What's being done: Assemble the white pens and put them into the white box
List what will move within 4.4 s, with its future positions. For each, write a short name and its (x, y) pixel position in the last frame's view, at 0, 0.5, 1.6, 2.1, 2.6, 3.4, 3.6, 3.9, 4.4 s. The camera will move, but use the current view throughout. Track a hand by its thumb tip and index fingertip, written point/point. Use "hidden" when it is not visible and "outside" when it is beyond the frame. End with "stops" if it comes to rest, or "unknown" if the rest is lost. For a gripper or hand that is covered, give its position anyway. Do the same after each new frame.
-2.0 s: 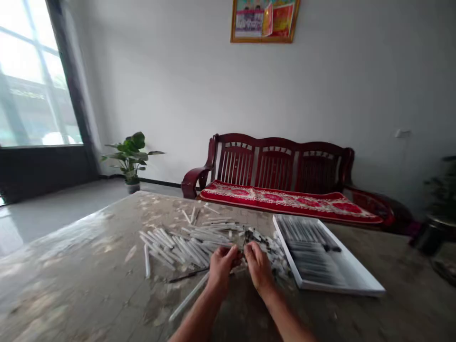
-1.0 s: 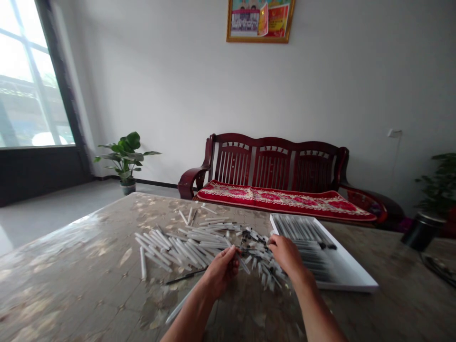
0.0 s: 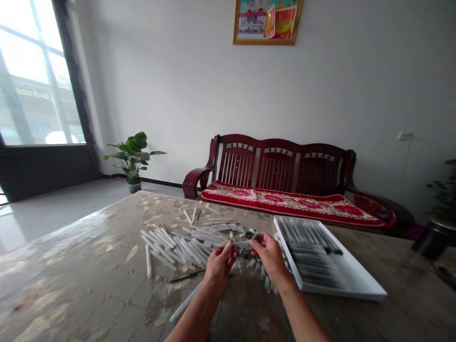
white pen: (237, 244) (237, 244) (314, 246) hidden hidden hidden hidden hidden hidden
white pen: hidden hidden hidden hidden (213, 244) (223, 251) (221, 250) (219, 249) (233, 251)
black pen refill: hidden hidden hidden hidden hidden (252, 256) (250, 256) (245, 250) (245, 249)
left hand: (233, 242)/(229, 243) (237, 243)/(233, 243) (234, 243)/(230, 242) (200, 239)/(205, 237) (212, 237)/(218, 242) (229, 240)/(229, 246) (227, 239)/(226, 246) (220, 239)/(221, 245) (242, 247)/(241, 253)
right hand: (249, 240)/(253, 241) (249, 244)/(253, 245) (323, 248)/(316, 247) (267, 247)/(261, 247) (236, 246)/(235, 245) (259, 260)/(257, 258) (257, 256)/(256, 256) (252, 253)/(248, 254) (248, 251)/(245, 248)

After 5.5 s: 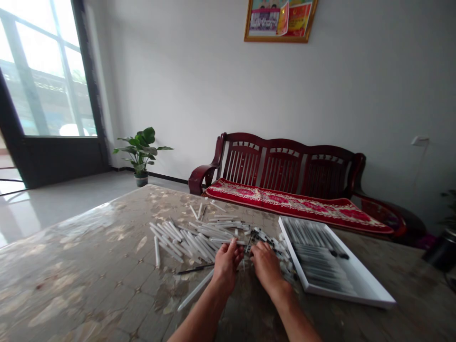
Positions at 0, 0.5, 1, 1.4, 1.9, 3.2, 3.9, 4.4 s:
white pen: (231, 247) (230, 245) (230, 244) (231, 243) (232, 244) (236, 247) (239, 247) (240, 247)
left hand: (237, 236)/(235, 244) (237, 236)/(235, 245) (238, 242)/(237, 243) (240, 240)/(237, 243) (242, 240)/(238, 245) (245, 242)/(242, 250) (247, 242)/(243, 252) (249, 245)/(245, 252)
right hand: (256, 255)/(249, 255) (256, 255)/(249, 257) (251, 243)/(250, 240) (251, 243)/(249, 241) (252, 245)/(249, 244) (254, 244)/(251, 252) (254, 244)/(251, 255) (254, 242)/(253, 256)

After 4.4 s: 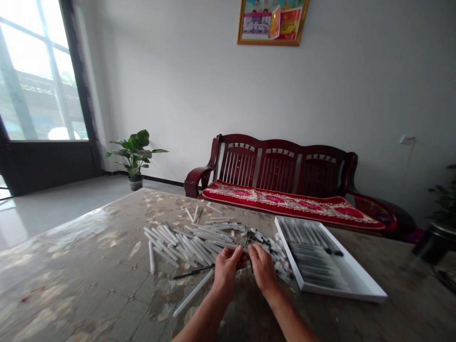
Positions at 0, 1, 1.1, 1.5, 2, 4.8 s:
translucent pen cap: hidden hidden (264, 254) (253, 253) (248, 248) hidden
left hand: (244, 246)/(241, 253) (243, 244)/(243, 247) (239, 242)/(237, 245) (231, 239)/(229, 244) (233, 240)/(230, 242) unknown
right hand: (250, 244)/(249, 257) (273, 259)/(269, 258) (268, 262)/(262, 259) (256, 262)/(250, 261) (251, 251)/(246, 249) (241, 256)/(238, 255)

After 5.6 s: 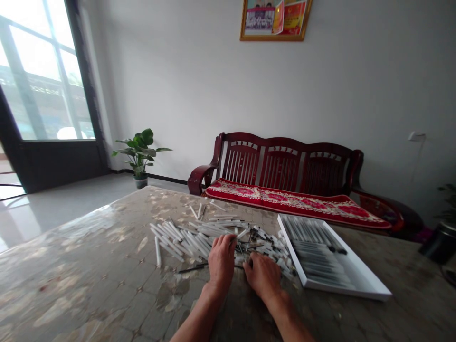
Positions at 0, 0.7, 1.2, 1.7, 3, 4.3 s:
white pen: (236, 237) (226, 237) (225, 238) (237, 244) (213, 238) (219, 236)
black pen refill: (241, 266) (262, 234) (261, 236) (256, 245) hidden hidden
left hand: (233, 241)/(235, 239) (226, 239)/(228, 235) (227, 240)/(230, 236) (241, 247)/(245, 245) (220, 231)/(220, 236) (228, 230)/(226, 237)
right hand: (248, 262)/(250, 264) (270, 241)/(268, 242) (274, 241)/(271, 241) (264, 244)/(261, 247) (248, 259)/(242, 257) (250, 256)/(243, 254)

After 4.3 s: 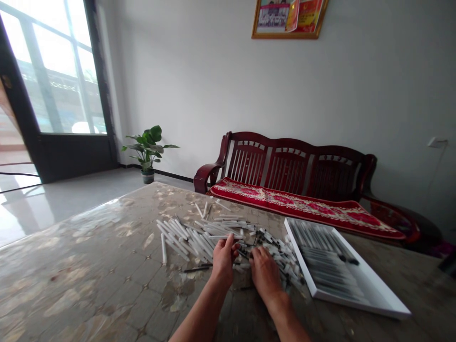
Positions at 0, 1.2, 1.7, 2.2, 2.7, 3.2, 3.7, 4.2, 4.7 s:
white pen: (226, 237) (239, 244) (240, 245) (239, 245) (240, 245) (245, 247) (244, 246) (246, 247) (249, 247)
left hand: (235, 232)/(232, 239) (246, 240)/(243, 244) (249, 242)/(245, 245) (249, 242)/(245, 248) (249, 243)/(244, 248) (253, 245)/(249, 250) (254, 245)/(250, 250) stops
right hand: (256, 260)/(249, 257) (259, 248)/(257, 245) (261, 251)/(257, 246) (261, 250)/(258, 243) (260, 251)/(257, 242) (262, 248)/(259, 260) (260, 248)/(258, 258) (261, 248)/(259, 262) (263, 243)/(256, 265)

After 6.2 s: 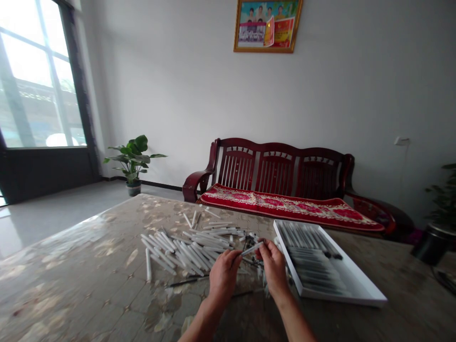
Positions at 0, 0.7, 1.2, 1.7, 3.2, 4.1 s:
white pen: (249, 251) (247, 250) (287, 243) (324, 269) hidden hidden
left hand: (240, 257)/(244, 255) (237, 255)/(239, 253) (233, 254)/(233, 241) (226, 250)/(228, 242) (222, 256)/(230, 245) (229, 245)/(227, 245)
right hand: (260, 242)/(257, 241) (257, 244)/(254, 237) (287, 247)/(280, 243) (338, 277)/(326, 270) (237, 251)/(235, 251) (253, 262)/(249, 263)

